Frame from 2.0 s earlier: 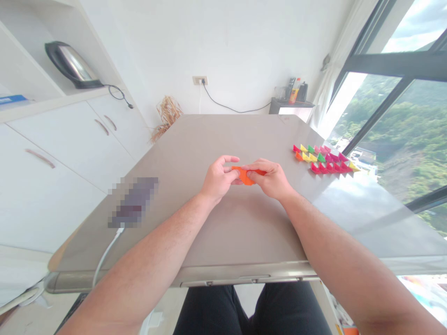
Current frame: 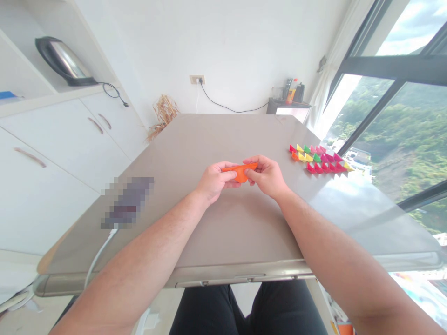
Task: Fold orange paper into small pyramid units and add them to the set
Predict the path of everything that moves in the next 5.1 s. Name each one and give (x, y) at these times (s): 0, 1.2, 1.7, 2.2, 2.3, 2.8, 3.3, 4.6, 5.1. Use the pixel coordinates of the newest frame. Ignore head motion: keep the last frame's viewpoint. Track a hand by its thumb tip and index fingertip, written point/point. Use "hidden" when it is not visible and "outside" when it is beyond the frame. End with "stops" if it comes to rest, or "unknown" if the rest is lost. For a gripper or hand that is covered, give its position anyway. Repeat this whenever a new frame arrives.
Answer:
left hand: (240, 173)/(240, 168) (237, 168)/(232, 168) (240, 169)/(236, 170) (239, 170)/(236, 167) (239, 171)/(235, 158) (242, 170)/(237, 171) (241, 170)/(235, 170) (243, 173)/(241, 173) (245, 171)/(240, 171)
right hand: (246, 173)/(244, 165) (250, 169)/(250, 168) (246, 168)/(252, 171) (246, 170)/(247, 172) (245, 170)/(246, 172) (241, 173)/(243, 173) (244, 170)/(251, 171) (241, 172)/(247, 175) (241, 172)/(247, 172)

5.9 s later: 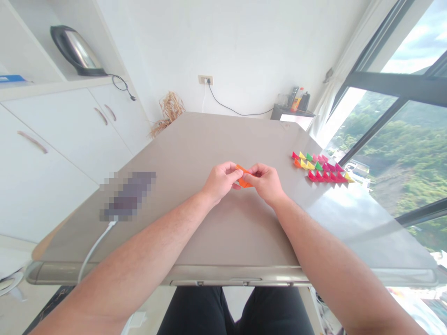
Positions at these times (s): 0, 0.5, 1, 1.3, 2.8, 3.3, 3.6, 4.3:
orange origami paper: (244, 177) (243, 179) (243, 180) (241, 178) (239, 165) (243, 170) (242, 174) (244, 174)
left hand: (246, 172)/(243, 175) (244, 172)/(240, 174) (246, 174)/(242, 177) (243, 172)/(240, 175) (238, 168)/(241, 169) (237, 169)/(233, 156) (239, 171)/(236, 168) (234, 170)/(235, 166)
right hand: (241, 175)/(248, 178) (239, 177)/(248, 180) (240, 177)/(249, 180) (241, 177)/(247, 181) (244, 168)/(244, 170) (249, 171)/(247, 170) (247, 172)/(245, 169) (254, 174)/(249, 166)

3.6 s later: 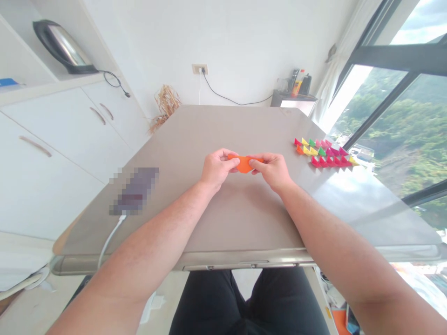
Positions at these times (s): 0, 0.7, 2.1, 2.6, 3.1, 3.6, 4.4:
left hand: (241, 160)/(237, 158) (235, 160)/(236, 155) (234, 159)/(234, 156) (241, 157)/(233, 154) (249, 164)/(244, 160) (249, 164)/(245, 163) (249, 162)/(245, 164)
right hand: (249, 161)/(246, 159) (256, 162)/(250, 155) (260, 162)/(254, 158) (258, 158)/(254, 150) (249, 162)/(250, 163) stops

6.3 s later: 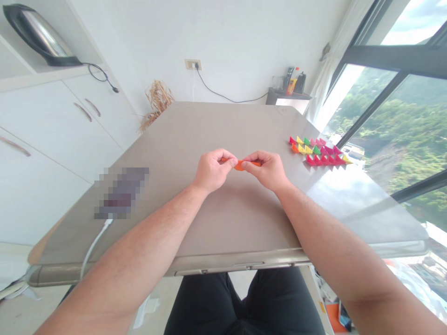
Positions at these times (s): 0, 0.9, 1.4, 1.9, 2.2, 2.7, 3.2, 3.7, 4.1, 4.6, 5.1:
orange origami paper: (240, 165) (239, 162) (240, 163) (240, 164) (239, 164) (241, 165) (242, 165) (242, 162) (241, 159) (237, 155) (238, 159)
left hand: (239, 160)/(236, 163) (240, 160)/(239, 162) (239, 163)/(239, 165) (240, 164)/(239, 167) (239, 164)/(237, 166) (240, 167)/(241, 167) (239, 165)/(240, 169) (234, 161)/(236, 164) (226, 156)/(227, 159) (229, 148)/(229, 146) (240, 155)/(239, 147)
right hand: (241, 164)/(243, 165) (242, 164)/(244, 166) (237, 167)/(241, 168) (240, 166)/(241, 168) (242, 165)/(244, 166) (245, 165)/(244, 168) (246, 165)/(245, 169) (252, 161)/(251, 165) (253, 159)/(253, 163) (243, 161)/(240, 159) (237, 164)/(237, 161)

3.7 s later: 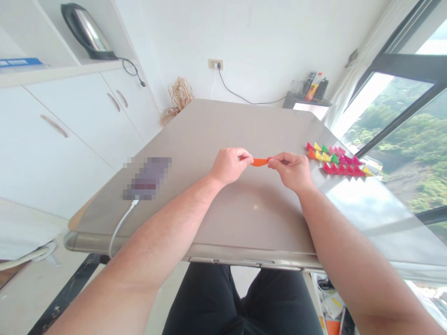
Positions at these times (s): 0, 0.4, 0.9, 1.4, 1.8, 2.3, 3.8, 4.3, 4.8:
orange origami paper: (260, 162) (258, 159) (255, 154) (256, 158) (257, 160) (260, 161) (259, 166) stops
left hand: (252, 159)/(253, 163) (244, 154)/(245, 157) (249, 146)/(248, 145) (259, 155)/(258, 147) (260, 159)/(260, 149) (260, 160)/(262, 151) (258, 161)/(264, 158) (259, 156)/(255, 156) (260, 158)/(258, 159)
right hand: (270, 162)/(268, 165) (271, 160)/(270, 163) (261, 161)/(257, 159) (255, 163)/(255, 160) (254, 164)/(255, 161) (261, 163)/(257, 159) (268, 165)/(263, 159) (266, 165)/(260, 159) (267, 166)/(263, 163)

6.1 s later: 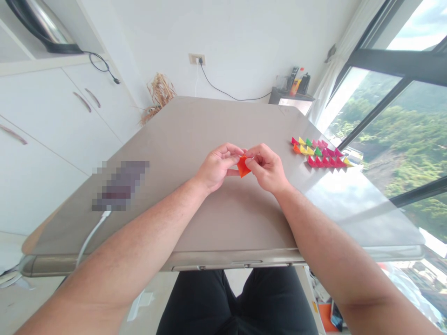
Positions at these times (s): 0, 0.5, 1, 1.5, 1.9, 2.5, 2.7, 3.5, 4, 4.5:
orange origami paper: (244, 166) (242, 159) (240, 157) (239, 155) (239, 159) (239, 162) (240, 160) (244, 163) stops
left hand: (244, 157)/(241, 155) (238, 154)/(237, 152) (239, 156)/(240, 153) (247, 162)/(245, 148) (249, 163)/(248, 159) (250, 166)/(246, 164) (251, 167)/(242, 167) (242, 169)/(239, 171) (240, 169)/(234, 173) (239, 169)/(233, 173)
right hand: (248, 161)/(248, 161) (247, 163)/(246, 159) (246, 162)/(246, 166) (248, 160)/(249, 162) (249, 160)/(249, 163) (248, 163)/(249, 164) (244, 163)/(246, 166) (249, 168)/(249, 172) stops

